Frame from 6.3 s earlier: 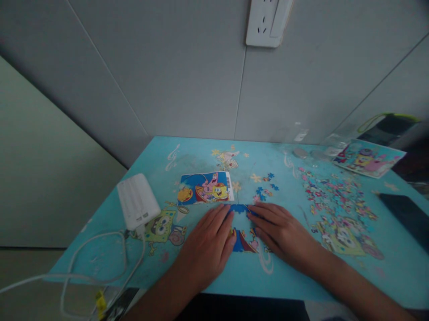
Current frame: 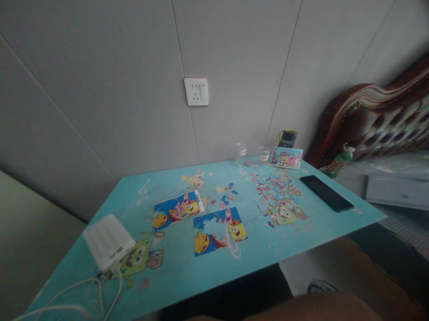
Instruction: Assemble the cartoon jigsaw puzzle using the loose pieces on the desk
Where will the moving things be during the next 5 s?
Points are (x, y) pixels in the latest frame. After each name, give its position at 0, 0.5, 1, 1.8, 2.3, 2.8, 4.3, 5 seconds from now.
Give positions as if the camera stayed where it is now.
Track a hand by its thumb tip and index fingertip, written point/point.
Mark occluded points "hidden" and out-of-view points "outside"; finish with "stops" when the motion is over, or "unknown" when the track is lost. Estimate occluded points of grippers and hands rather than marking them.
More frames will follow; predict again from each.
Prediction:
multicolored jigsaw piece: (231, 198) (231, 198) (231, 198) (231, 200) (231, 201) (224, 222) (213, 233) (218, 233)

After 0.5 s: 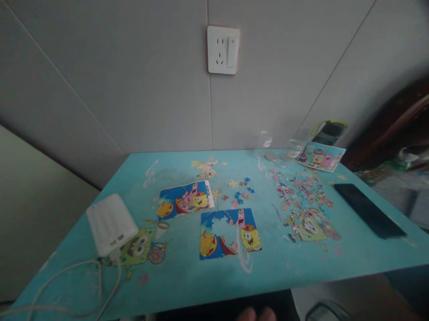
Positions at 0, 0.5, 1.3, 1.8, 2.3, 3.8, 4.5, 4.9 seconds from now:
multicolored jigsaw piece: (245, 196) (245, 196) (245, 198) (245, 201) (236, 226) (223, 239) (228, 239) (226, 237)
right hand: (184, 313)/(176, 316) (256, 197)/(261, 206) (248, 199)/(248, 199) (248, 202)/(248, 202) (240, 231)/(233, 228) (232, 248)/(219, 254) (235, 240)/(232, 241) (232, 241)/(229, 241)

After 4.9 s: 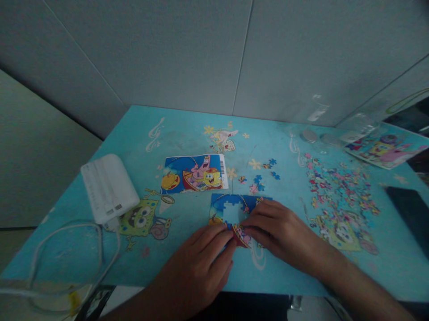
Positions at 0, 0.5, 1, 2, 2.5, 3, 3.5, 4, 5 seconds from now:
red and blue jigsaw piece: (242, 179) (242, 179) (242, 179) (242, 179) (242, 179) (242, 179) (242, 179) (244, 182) (245, 222)
right hand: (247, 234)/(241, 231) (243, 240)/(239, 240) (242, 243)/(242, 247) (258, 193)/(256, 192) (272, 240)/(259, 210) (270, 242)/(256, 215) (261, 188)/(257, 186) (247, 184)/(248, 182) (249, 219)/(245, 226)

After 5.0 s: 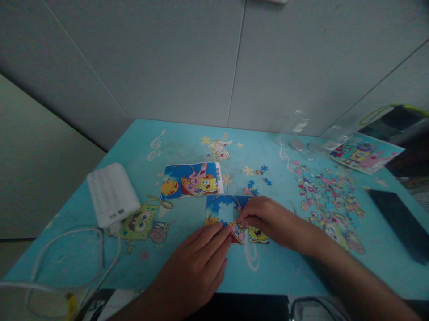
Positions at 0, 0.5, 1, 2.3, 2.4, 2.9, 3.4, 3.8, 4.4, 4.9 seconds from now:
red and blue jigsaw piece: (239, 224) (240, 211) (237, 228) (240, 222) (241, 220) (246, 231) (246, 232) (252, 220) (267, 186) hidden
right hand: (243, 221)/(239, 228) (246, 214)/(240, 216) (241, 235)/(234, 231) (247, 221)/(242, 226) (249, 222)/(242, 225) (253, 234)/(248, 241) (253, 234)/(245, 240) (259, 221)/(248, 223) (270, 190)/(264, 190) (249, 193)/(246, 192)

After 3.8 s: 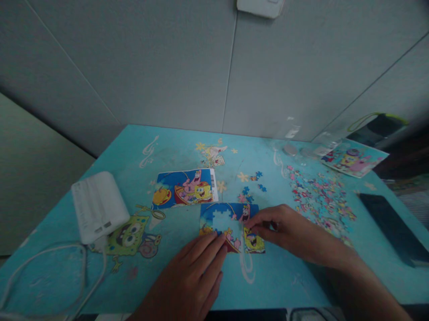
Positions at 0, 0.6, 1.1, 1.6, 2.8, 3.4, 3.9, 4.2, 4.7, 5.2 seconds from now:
pink and blue jigsaw piece: (242, 198) (242, 198) (242, 198) (242, 196) (241, 226) stops
red and blue jigsaw piece: (247, 229) (261, 193) hidden hidden (263, 200) stops
right hand: (254, 230)/(244, 233) (264, 196)/(259, 196) (244, 200)/(241, 199) (246, 196)/(241, 196) (244, 225)/(239, 227) (243, 226)/(241, 227) (248, 214)/(243, 217) (251, 211)/(246, 213) (241, 224)/(244, 224) (261, 197)/(261, 202)

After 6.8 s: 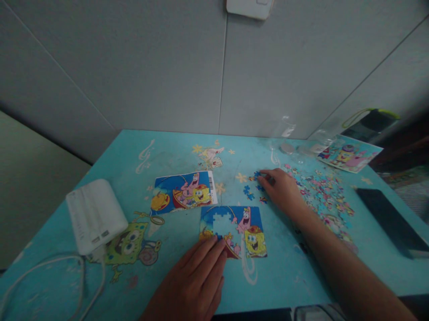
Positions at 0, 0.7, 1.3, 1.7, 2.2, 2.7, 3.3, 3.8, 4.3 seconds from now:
orange and blue jigsaw piece: (253, 178) (252, 180) (243, 249) (244, 248) (238, 240) (237, 239) (243, 221) (235, 223) (233, 223)
right hand: (261, 177)/(259, 173) (255, 180)/(255, 180) (248, 248)/(245, 253) (248, 249)/(244, 252) (242, 239)/(237, 246) (240, 239)/(236, 245) (250, 222)/(239, 223) (242, 225)/(234, 223) (238, 226)/(234, 226)

